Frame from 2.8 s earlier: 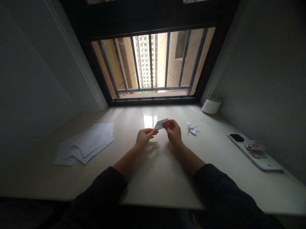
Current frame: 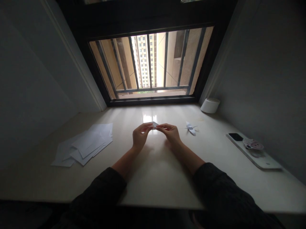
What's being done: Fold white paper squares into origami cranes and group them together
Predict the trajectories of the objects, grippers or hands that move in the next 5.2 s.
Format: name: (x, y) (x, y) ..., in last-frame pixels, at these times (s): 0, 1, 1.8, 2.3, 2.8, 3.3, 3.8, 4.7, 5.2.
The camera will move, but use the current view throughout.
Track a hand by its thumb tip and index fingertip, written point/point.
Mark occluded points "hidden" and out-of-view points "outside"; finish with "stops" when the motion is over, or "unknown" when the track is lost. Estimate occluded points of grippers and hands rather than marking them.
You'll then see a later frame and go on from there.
left hand: (153, 127)/(153, 124) (152, 127)/(152, 125) (152, 126)/(152, 125) (151, 125)/(150, 124) (153, 127)/(153, 126) (153, 127)/(146, 128) unknown
right hand: (157, 128)/(157, 127) (158, 128)/(159, 124) (159, 127)/(158, 124) (161, 124)/(159, 120) (157, 128)/(157, 124) (157, 128)/(158, 124) (157, 128)/(156, 128) stops

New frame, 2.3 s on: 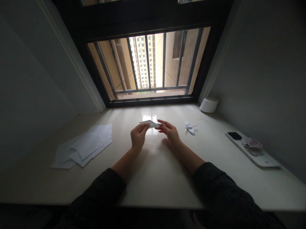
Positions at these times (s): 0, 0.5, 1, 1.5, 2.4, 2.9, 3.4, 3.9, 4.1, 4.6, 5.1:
right hand: (160, 124)/(158, 121) (156, 128)/(156, 124) (156, 129)/(157, 124) (156, 128)/(155, 128) (155, 130)/(157, 132) (155, 129)/(155, 130) (156, 128)/(154, 125) stops

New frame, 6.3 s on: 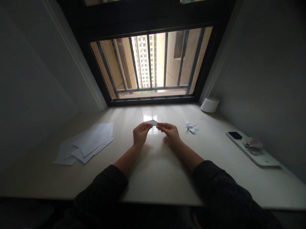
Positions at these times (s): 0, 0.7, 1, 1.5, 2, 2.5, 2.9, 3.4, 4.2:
left hand: (152, 126)/(152, 125) (153, 126)/(152, 124) (153, 126)/(152, 124) (152, 125)/(148, 124) (152, 125)/(144, 127) (150, 124)/(142, 127) (148, 124)/(144, 126) (153, 127)/(152, 122) (153, 126)/(152, 124)

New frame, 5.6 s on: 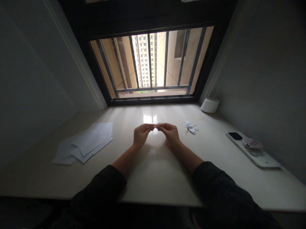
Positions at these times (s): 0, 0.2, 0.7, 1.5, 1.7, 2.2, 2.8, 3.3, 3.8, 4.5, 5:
left hand: (154, 128)/(153, 124) (154, 127)/(153, 123) (154, 127)/(153, 123) (154, 127)/(153, 122) (154, 127)/(153, 122) (154, 127)/(151, 120) (155, 128)/(151, 121) (155, 128)/(153, 121) (156, 129)/(154, 120) (156, 128)/(156, 129) (157, 130)/(158, 131)
right hand: (158, 127)/(157, 125) (157, 127)/(157, 126) (158, 126)/(157, 125) (158, 126)/(159, 123) (159, 126)/(159, 123) (159, 126)/(161, 123) (160, 126)/(161, 123) (160, 125)/(161, 123) (162, 124)/(163, 123) (158, 127)/(162, 119) (159, 126)/(159, 127)

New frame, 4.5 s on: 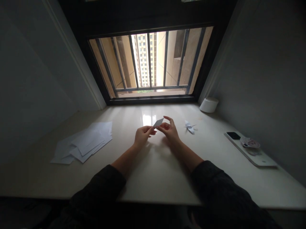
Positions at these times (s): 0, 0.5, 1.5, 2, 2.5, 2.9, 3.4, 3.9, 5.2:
partly folded white origami paper: (158, 123) (161, 126) (161, 126) (156, 132) (154, 125) (153, 126) (152, 126) (152, 126) (160, 129)
right hand: (157, 127)/(162, 118) (158, 125)/(158, 127) (158, 126)/(158, 125) (154, 133)/(155, 122) (157, 127)/(156, 125) (157, 128)/(156, 126) (157, 128)/(155, 127) (155, 130)/(154, 127) (155, 129)/(157, 130)

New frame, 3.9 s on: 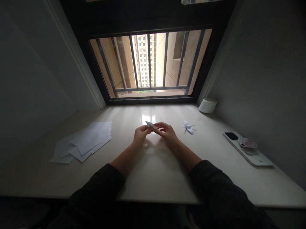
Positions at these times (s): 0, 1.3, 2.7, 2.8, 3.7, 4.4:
partly folded white origami paper: (152, 126) (159, 129) (153, 129) (153, 129) (151, 129) (149, 128)
left hand: (153, 127)/(154, 127) (155, 129)/(156, 128) (154, 127)/(154, 130) (154, 127)/(155, 129) (150, 125)/(151, 128) (148, 123)/(149, 127)
right hand: (154, 129)/(154, 127) (155, 129)/(156, 130) (154, 129)/(154, 132) (154, 129)/(154, 131) (154, 130)/(153, 127) (150, 138)/(149, 128)

